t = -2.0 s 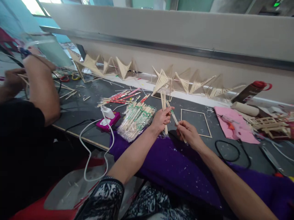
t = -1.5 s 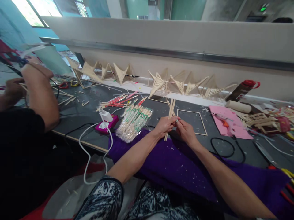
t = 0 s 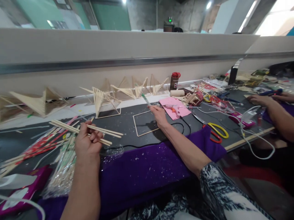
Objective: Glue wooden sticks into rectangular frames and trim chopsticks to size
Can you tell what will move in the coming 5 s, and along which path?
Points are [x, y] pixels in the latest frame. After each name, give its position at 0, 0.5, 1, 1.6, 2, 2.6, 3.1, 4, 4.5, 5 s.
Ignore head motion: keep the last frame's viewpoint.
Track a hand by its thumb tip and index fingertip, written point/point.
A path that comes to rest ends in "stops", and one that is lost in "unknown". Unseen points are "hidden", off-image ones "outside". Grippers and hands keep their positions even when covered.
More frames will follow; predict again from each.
bundle of bare wooden chopsticks: [83, 131] [97, 131] [103, 135] [108, 132] [111, 131] [110, 131] [121, 134] [128, 129] stops
clear and green chopstick wrapper: [146, 100] [135, 111] [130, 119] outside hidden hidden hidden hidden hidden hidden
single wooden chopstick: [105, 131] [122, 137] [127, 134] [128, 132] [134, 137] [139, 142] stops
left hand: [85, 123]/[90, 124] [104, 123]/[108, 123] [110, 125]/[113, 124] [118, 125]/[122, 124] [119, 126]/[123, 125] [115, 125]/[119, 125] [124, 127]/[129, 124] [133, 129]/[138, 125] [132, 128]/[138, 127] [132, 128]/[139, 128]
right hand: [151, 107]/[149, 108] [143, 116]/[144, 117] [134, 127]/[136, 126] [120, 175]/[122, 178] [134, 139]/[136, 140] [134, 133]/[134, 131] [128, 139]/[129, 138] [133, 135]/[132, 135] [132, 135]/[129, 137] unknown

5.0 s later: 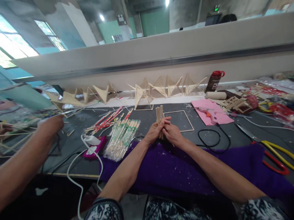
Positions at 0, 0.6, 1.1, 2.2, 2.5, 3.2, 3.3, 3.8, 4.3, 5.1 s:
bundle of bare wooden chopsticks: [160, 122] [159, 124] [162, 123] [160, 125] [157, 128] [158, 130] [159, 130] [157, 132] [156, 134] [159, 129]
left hand: [164, 122]/[170, 124] [163, 122]/[170, 125] [166, 126]/[173, 125] [162, 124]/[166, 123] [159, 120]/[162, 122] [160, 122]/[163, 123] [160, 122]/[163, 123] [157, 120]/[161, 119] [155, 119]/[158, 118] [155, 119]/[161, 120]

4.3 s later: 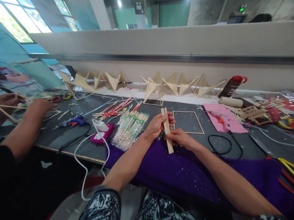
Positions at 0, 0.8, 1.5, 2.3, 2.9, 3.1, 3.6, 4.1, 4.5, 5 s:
bundle of bare wooden chopsticks: [167, 130] [171, 126] [185, 114] [181, 116] [183, 115] [183, 114] [182, 114] [185, 113] [184, 113] [181, 117]
left hand: [169, 115]/[172, 114] [169, 115]/[174, 117] [173, 118]/[174, 125] [177, 129]/[177, 133] [179, 129]/[178, 134] [179, 129]/[178, 135] [180, 129]/[180, 134] [180, 130]/[179, 134] [180, 131]/[179, 135] [177, 124]/[178, 121]
right hand: [166, 135]/[166, 141] [169, 130]/[169, 135] [182, 118]/[179, 120] [178, 120]/[175, 122] [179, 119]/[175, 121] [179, 120]/[175, 121] [179, 120]/[176, 121] [181, 118]/[178, 119] [181, 118]/[179, 120] [179, 121]/[178, 123]

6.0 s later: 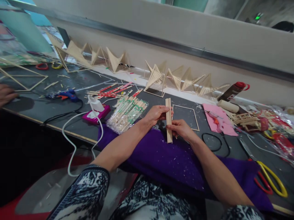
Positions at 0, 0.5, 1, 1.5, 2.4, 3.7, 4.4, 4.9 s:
bundle of bare wooden chopsticks: [169, 120] [168, 120] [168, 121] [168, 121] [167, 120] [164, 115] stops
left hand: [170, 109]/[172, 109] [170, 108]/[173, 109] [170, 109]/[172, 109] [170, 109]/[173, 108] [168, 106]/[171, 107] [165, 103]/[168, 104] stops

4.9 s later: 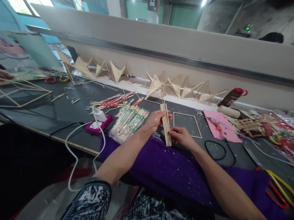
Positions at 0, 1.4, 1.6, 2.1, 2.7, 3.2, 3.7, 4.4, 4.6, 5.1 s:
bundle of bare wooden chopsticks: [166, 125] [160, 117] [159, 118] [157, 119] [164, 125] [163, 123] [162, 121] [161, 124] stops
pair of wooden chopsticks: hidden [175, 120] [178, 117] [182, 163] [177, 162] stops
left hand: [167, 112]/[170, 112] [156, 103]/[159, 102] [156, 103]/[159, 102] [157, 103]/[160, 103] [174, 115]/[175, 119] [173, 115]/[176, 119] [170, 113]/[174, 117] [165, 112]/[171, 115] stops
right hand: [169, 133]/[170, 136] [175, 127]/[174, 130] [178, 127]/[178, 130] [190, 168]/[192, 171] [176, 112]/[172, 109] [170, 105]/[168, 107] [171, 104]/[175, 105] [162, 80]/[163, 82] [160, 81]/[161, 84] [156, 84]/[156, 86]

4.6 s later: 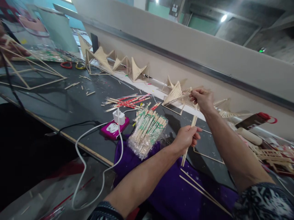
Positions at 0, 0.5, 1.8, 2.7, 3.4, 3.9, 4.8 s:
bundle of bare wooden chopsticks: [189, 141] [189, 140] [189, 140] [190, 140] [190, 141] [184, 132] [188, 152]
single wooden chopstick: [178, 98] [175, 100] [174, 100] [173, 101] [174, 100] [194, 115] [214, 159]
left hand: [197, 127]/[202, 131] [197, 127]/[203, 132] [199, 127]/[204, 131] [200, 126]/[203, 131] [200, 126]/[203, 131] [199, 121]/[198, 123] [200, 144]/[197, 135]
right hand: [192, 91]/[192, 93] [186, 93]/[184, 94] [181, 95]/[180, 98] [179, 98]/[176, 102] [180, 98]/[176, 102] [200, 111]/[198, 116] [222, 151]/[219, 155]

